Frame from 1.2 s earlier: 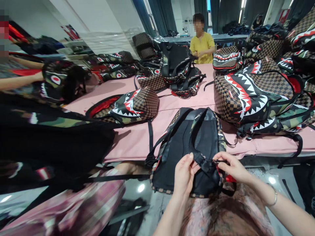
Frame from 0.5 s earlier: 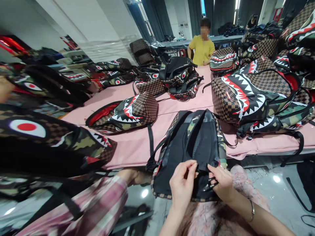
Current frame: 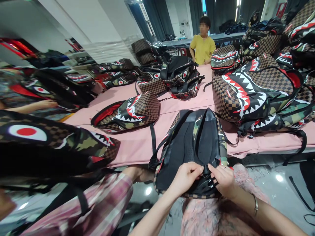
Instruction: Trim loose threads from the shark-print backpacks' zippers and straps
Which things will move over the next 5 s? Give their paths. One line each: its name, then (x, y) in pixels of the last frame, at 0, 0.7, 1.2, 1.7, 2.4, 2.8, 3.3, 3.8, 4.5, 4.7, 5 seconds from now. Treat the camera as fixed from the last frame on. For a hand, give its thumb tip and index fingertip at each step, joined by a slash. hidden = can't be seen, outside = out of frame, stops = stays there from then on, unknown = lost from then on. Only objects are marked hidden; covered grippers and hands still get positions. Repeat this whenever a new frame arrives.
red-handled thread snips: (213, 182) (222, 173) (217, 170) (217, 169) (223, 167) (225, 168) (224, 173) (226, 176) (229, 180) (227, 187) (223, 179)
left hand: (205, 168)/(203, 179) (205, 173)/(205, 173) (213, 175)/(212, 176) (214, 175)/(213, 175) (206, 163)/(204, 175) (207, 163)/(205, 175) (200, 167)/(197, 172) (174, 163)/(174, 162) (160, 182)/(168, 175) (195, 178)/(197, 176) (208, 181)/(208, 189)
right hand: (213, 172)/(207, 166) (221, 174)/(216, 166) (222, 171)/(219, 169) (222, 169)/(222, 168) (225, 167)/(222, 166) (222, 169)/(220, 170) (223, 176)/(221, 169) unknown

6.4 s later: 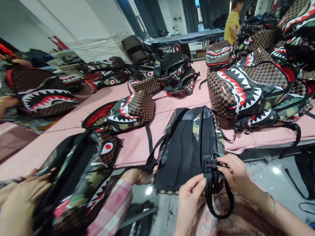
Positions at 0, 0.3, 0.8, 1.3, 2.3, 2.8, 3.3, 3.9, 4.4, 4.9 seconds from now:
red-handled thread snips: (220, 165) (218, 171) (216, 171) (219, 170) (224, 170) (221, 173) (223, 171) (225, 167) (215, 161) (219, 165)
left hand: (207, 180)/(207, 175) (206, 180)/(207, 175) (206, 177)/(207, 174) (188, 175)/(191, 173) (204, 177)/(202, 171) (192, 173)/(198, 181) (207, 163)/(202, 171) (197, 158)/(194, 164) (202, 157)/(200, 166) (201, 157)/(201, 162)
right hand: (220, 167)/(216, 162) (222, 173)/(217, 169) (222, 171)/(218, 171) unknown

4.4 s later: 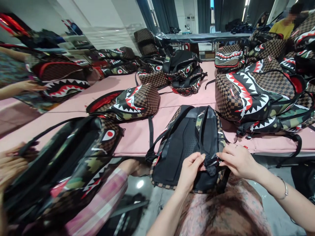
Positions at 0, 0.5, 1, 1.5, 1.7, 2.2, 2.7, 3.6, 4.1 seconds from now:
red-handled thread snips: (218, 160) (221, 165) (225, 172) (226, 174) (226, 175) (228, 176) (231, 174) (287, 160) (284, 155)
left hand: (206, 155)/(202, 164) (205, 155)/(204, 160) (205, 161)/(205, 161) (208, 165)/(207, 164) (208, 163)/(207, 165) (216, 163)/(214, 160) (218, 159)/(217, 163) (226, 155)/(227, 160) (228, 153)/(228, 157)
right hand: (221, 162)/(218, 157) (210, 169)/(211, 165) (213, 166)/(215, 163) (215, 166)/(215, 163) (217, 164)/(216, 163) (220, 162)/(221, 163) (223, 160)/(223, 163) (245, 158)/(239, 158) (242, 156)/(239, 157)

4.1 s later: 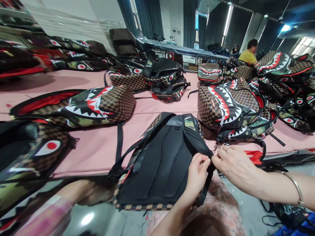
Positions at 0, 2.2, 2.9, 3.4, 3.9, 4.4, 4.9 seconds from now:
checkered shark-print backpack with black straps: (165, 161) (167, 161) (165, 176) (179, 169) (189, 164) stops
red-handled thread snips: (252, 157) (210, 172) hidden hidden (219, 168) (186, 155) (194, 168)
right hand: (221, 161)/(218, 163) (203, 172)/(203, 178) unknown

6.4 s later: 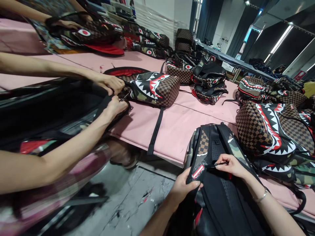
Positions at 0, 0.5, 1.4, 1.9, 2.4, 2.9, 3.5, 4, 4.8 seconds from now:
red-handled thread snips: (217, 165) (213, 157) (206, 161) (207, 162) (209, 154) (207, 157) (206, 161) (213, 160) (221, 176)
left hand: (202, 182)/(201, 171) (198, 181)/(200, 172) (201, 182)/(202, 169) (203, 182)/(203, 169) (198, 178)/(200, 168) (199, 178)/(199, 169) (201, 178)/(201, 168) (207, 176)/(201, 159) (202, 170)/(202, 174)
right hand: (216, 167)/(219, 166) (211, 163)/(211, 160) (207, 166)/(207, 163) (205, 171)/(205, 167) (212, 155)/(211, 152) (209, 159)/(207, 156) (206, 165)/(204, 161) (214, 161)/(213, 159) (224, 181)/(221, 175)

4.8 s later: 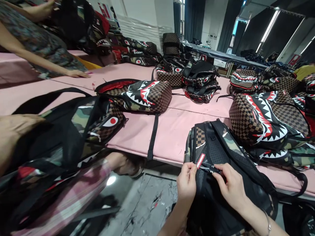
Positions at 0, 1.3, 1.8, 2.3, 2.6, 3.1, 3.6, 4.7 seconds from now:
checkered shark-print backpack with black straps: (224, 176) (220, 175) (213, 169) (205, 145) (214, 150) (228, 155) (262, 167) (210, 142)
red-handled thread snips: (213, 169) (279, 186) (272, 188) (247, 203) (236, 212) (239, 208) (296, 177) (256, 146)
right hand: (216, 173)/(213, 168) (272, 172)/(267, 175) (269, 188)/(261, 174) (242, 198)/(252, 180) (232, 197)/(248, 184) (237, 192)/(244, 177) (297, 186)/(288, 168) (249, 143)/(252, 137)

